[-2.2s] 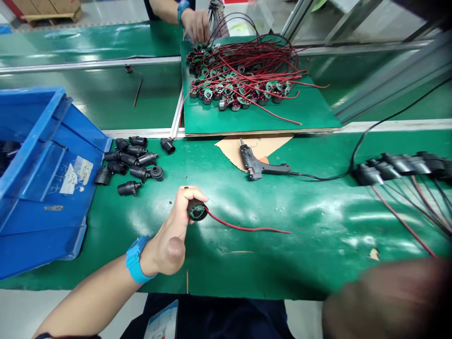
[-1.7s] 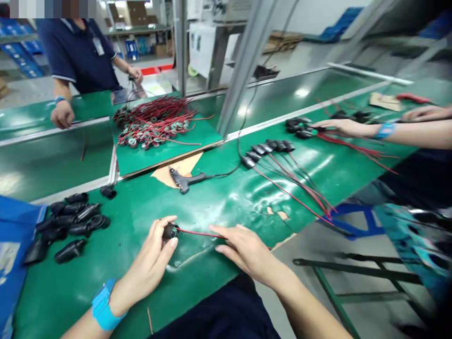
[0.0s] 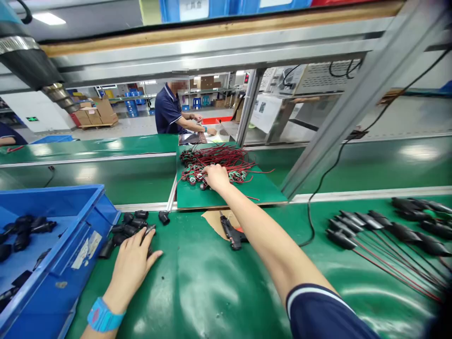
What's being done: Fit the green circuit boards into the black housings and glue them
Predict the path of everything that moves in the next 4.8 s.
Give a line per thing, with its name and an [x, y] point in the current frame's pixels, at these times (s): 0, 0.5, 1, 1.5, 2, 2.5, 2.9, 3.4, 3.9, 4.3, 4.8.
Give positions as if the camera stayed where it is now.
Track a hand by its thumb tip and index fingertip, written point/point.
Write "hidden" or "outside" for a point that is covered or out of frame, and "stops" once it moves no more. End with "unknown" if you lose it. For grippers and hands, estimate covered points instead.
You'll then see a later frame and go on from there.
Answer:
black plastic housing: [147, 232] [160, 250] [159, 252] [163, 252] [190, 285] [190, 294] [190, 289] [189, 291] [199, 299] [197, 306] [201, 296]
green circuit board with red wire: hidden hidden [199, 173] [188, 182] [218, 277] [216, 287] [213, 289] [213, 293] [222, 292] [217, 301] [215, 284]
left hand: [154, 249]/[153, 231] [159, 261]/[169, 251] [162, 261]/[170, 252] [172, 258]/[167, 245] [203, 293]/[206, 278] [210, 305]/[204, 300] [212, 311]/[206, 289] [213, 314]/[206, 295] [213, 318]/[205, 298] [218, 335]/[214, 307] [208, 315]/[212, 289]
right hand: [203, 176]/[205, 171] [204, 177]/[206, 172] [195, 176]/[198, 171] [193, 183]/[193, 180] [222, 279]/[225, 274] [215, 289]/[213, 271] [209, 293]/[207, 271] [210, 296]/[213, 272] [215, 293]/[219, 264] [213, 304]/[209, 277] [227, 287]/[224, 282]

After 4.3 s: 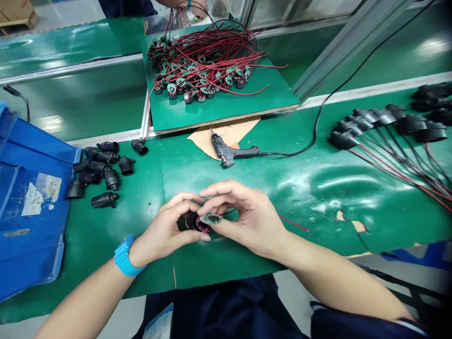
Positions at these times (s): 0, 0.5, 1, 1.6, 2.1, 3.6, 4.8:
black plastic housing: [188, 222] [192, 214] [199, 221] [199, 213] [181, 221] [153, 208] [166, 215]
green circuit board with red wire: [210, 218] [207, 202] [207, 209] [205, 205] [196, 213] [174, 197] [184, 205]
black hot glue gun: [226, 153] [226, 153] [226, 153] [226, 153] [226, 153] [235, 191] [231, 149]
left hand: [211, 239]/[206, 219] [200, 226]/[203, 205] [205, 233]/[209, 214] [202, 222]/[208, 206] [201, 225]/[191, 206] [180, 205]/[168, 195] [190, 213]/[176, 200]
right hand: [205, 221]/[199, 198] [222, 204]/[219, 200] [223, 206]/[217, 205] [211, 213]/[200, 202] [207, 217]/[207, 207] [224, 207]/[240, 206] [195, 207]/[193, 205]

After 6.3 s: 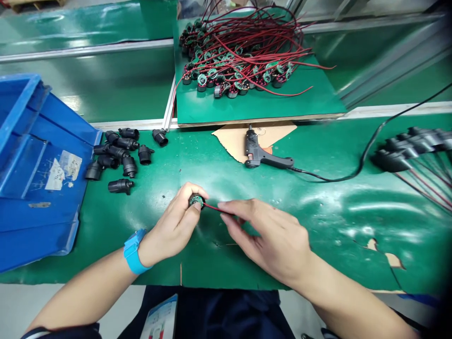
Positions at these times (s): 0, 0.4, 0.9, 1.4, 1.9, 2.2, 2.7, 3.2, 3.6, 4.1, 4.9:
black plastic housing: [196, 202] [198, 207] [204, 214] [374, 180] [380, 163] stops
green circuit board with red wire: [196, 201] [197, 205] [206, 213] [391, 186] hidden hidden hidden hidden hidden hidden hidden
black plastic housing: [145, 154] [145, 154] [145, 154] [146, 157] [177, 165] [181, 181] [159, 181] [179, 214] [199, 233] [203, 219] [205, 219]
green circuit board with red wire: hidden hidden hidden hidden hidden [240, 65] [221, 56] [241, 152] [233, 242] [220, 218] [206, 222]
left hand: [197, 202]/[206, 201] [198, 207]/[207, 205] [211, 218]/[220, 220] [135, 156]/[148, 148] [174, 172]/[181, 158] [183, 185]/[187, 175] [177, 183]/[167, 180] [199, 224]/[188, 207] [212, 241]/[212, 232] [207, 229]/[217, 211] [203, 220]/[215, 208]
right hand: [226, 214]/[220, 207] [220, 234]/[212, 231] [229, 229]/[206, 209] [382, 191]/[400, 187] [275, 109]/[273, 106] [241, 65]/[239, 69] [222, 66]/[221, 50] [239, 148]/[226, 144] [225, 238]/[208, 234] [224, 222]/[212, 213] [212, 225]/[204, 203]

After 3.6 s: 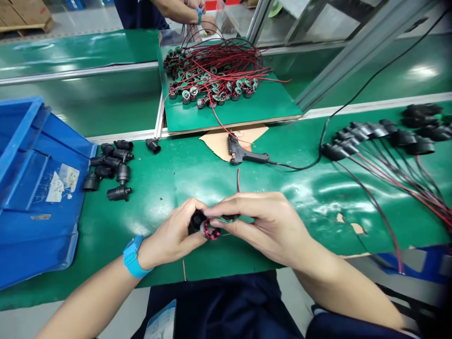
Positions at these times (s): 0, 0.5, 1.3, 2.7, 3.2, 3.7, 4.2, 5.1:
black plastic housing: [197, 222] [200, 209] [201, 210] [177, 207] [167, 194] [168, 196] [160, 195] [171, 199]
green circuit board with red wire: [225, 219] [214, 207] [203, 214] [190, 197] [176, 186] [177, 187] [175, 188] [186, 190]
black hot glue gun: [239, 153] [239, 153] [239, 153] [239, 152] [254, 166] [230, 194] [221, 200] [237, 166]
left hand: [210, 230]/[209, 222] [204, 220]/[211, 203] [200, 213]/[209, 201] [189, 205]/[184, 193] [177, 194]/[173, 183] [178, 196]/[173, 185] [174, 193]/[170, 185] [185, 202]/[179, 183]
right hand: [218, 219]/[204, 216] [217, 207]/[206, 203] [207, 214]/[199, 197] [247, 167]/[241, 152] [246, 179]/[247, 176] [218, 205]/[225, 200] [229, 188]/[231, 189] [195, 199]/[194, 198]

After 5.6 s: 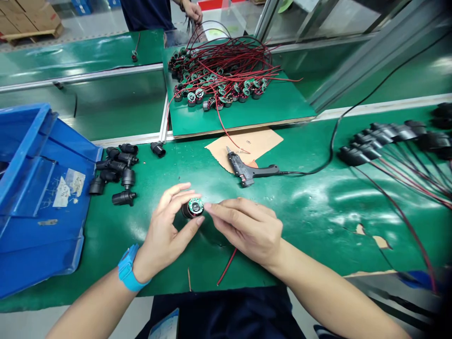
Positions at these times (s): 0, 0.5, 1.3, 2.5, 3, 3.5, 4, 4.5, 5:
black plastic housing: [191, 209] [191, 210] [189, 202] [361, 170] [350, 168] stops
green circuit board with red wire: [196, 205] [194, 209] [189, 203] [378, 175] hidden hidden hidden hidden hidden
black plastic housing: [157, 149] [157, 149] [157, 149] [160, 151] [173, 183] [169, 189] [164, 190] [196, 222] [188, 217]
green circuit board with red wire: hidden hidden hidden hidden hidden hidden [210, 50] [250, 226] [228, 211]
left hand: [198, 216]/[199, 197] [191, 213]/[199, 197] [191, 206]/[194, 188] [158, 153]/[160, 144] [175, 185]/[176, 176] [170, 194]/[176, 184] [172, 188]/[171, 187] [216, 237]/[208, 210] [212, 221]/[204, 208]
right hand: [215, 211]/[205, 209] [215, 222]/[201, 212] [205, 229]/[195, 229] [354, 169]/[369, 168] [222, 92]/[224, 97] unknown

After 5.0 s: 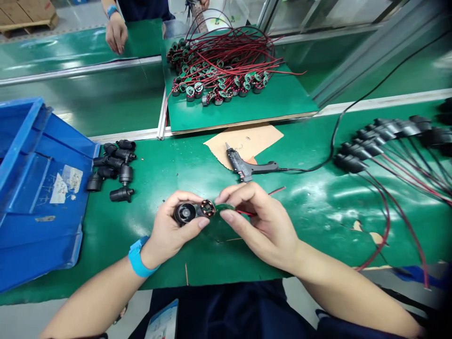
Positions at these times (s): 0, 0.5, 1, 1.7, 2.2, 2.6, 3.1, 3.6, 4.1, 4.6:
black plastic housing: [185, 214] [193, 233] [208, 215] [208, 213] [200, 205] [208, 211] [210, 211] [214, 211] [192, 214] [182, 208]
green circuit board with red wire: [224, 208] [227, 203] [231, 209] [221, 204] [213, 199] [221, 210] [222, 209] [224, 212] [204, 203] [194, 198]
left hand: [208, 217]/[201, 204] [203, 221]/[197, 216] [210, 227]/[214, 201] [209, 222]/[211, 206] [204, 212]/[206, 199] [206, 218]/[214, 205] [207, 219]/[215, 206] [206, 220]/[219, 207] [205, 212]/[200, 198] [195, 205]/[190, 193]
right hand: [223, 213]/[230, 213] [212, 212]/[212, 210] [221, 210]/[222, 213] [225, 208]/[221, 206] [213, 215]/[209, 201] [210, 216]/[211, 205] [209, 217]/[212, 204] [213, 219]/[213, 205] [211, 209]/[212, 192] [261, 173]/[250, 157]

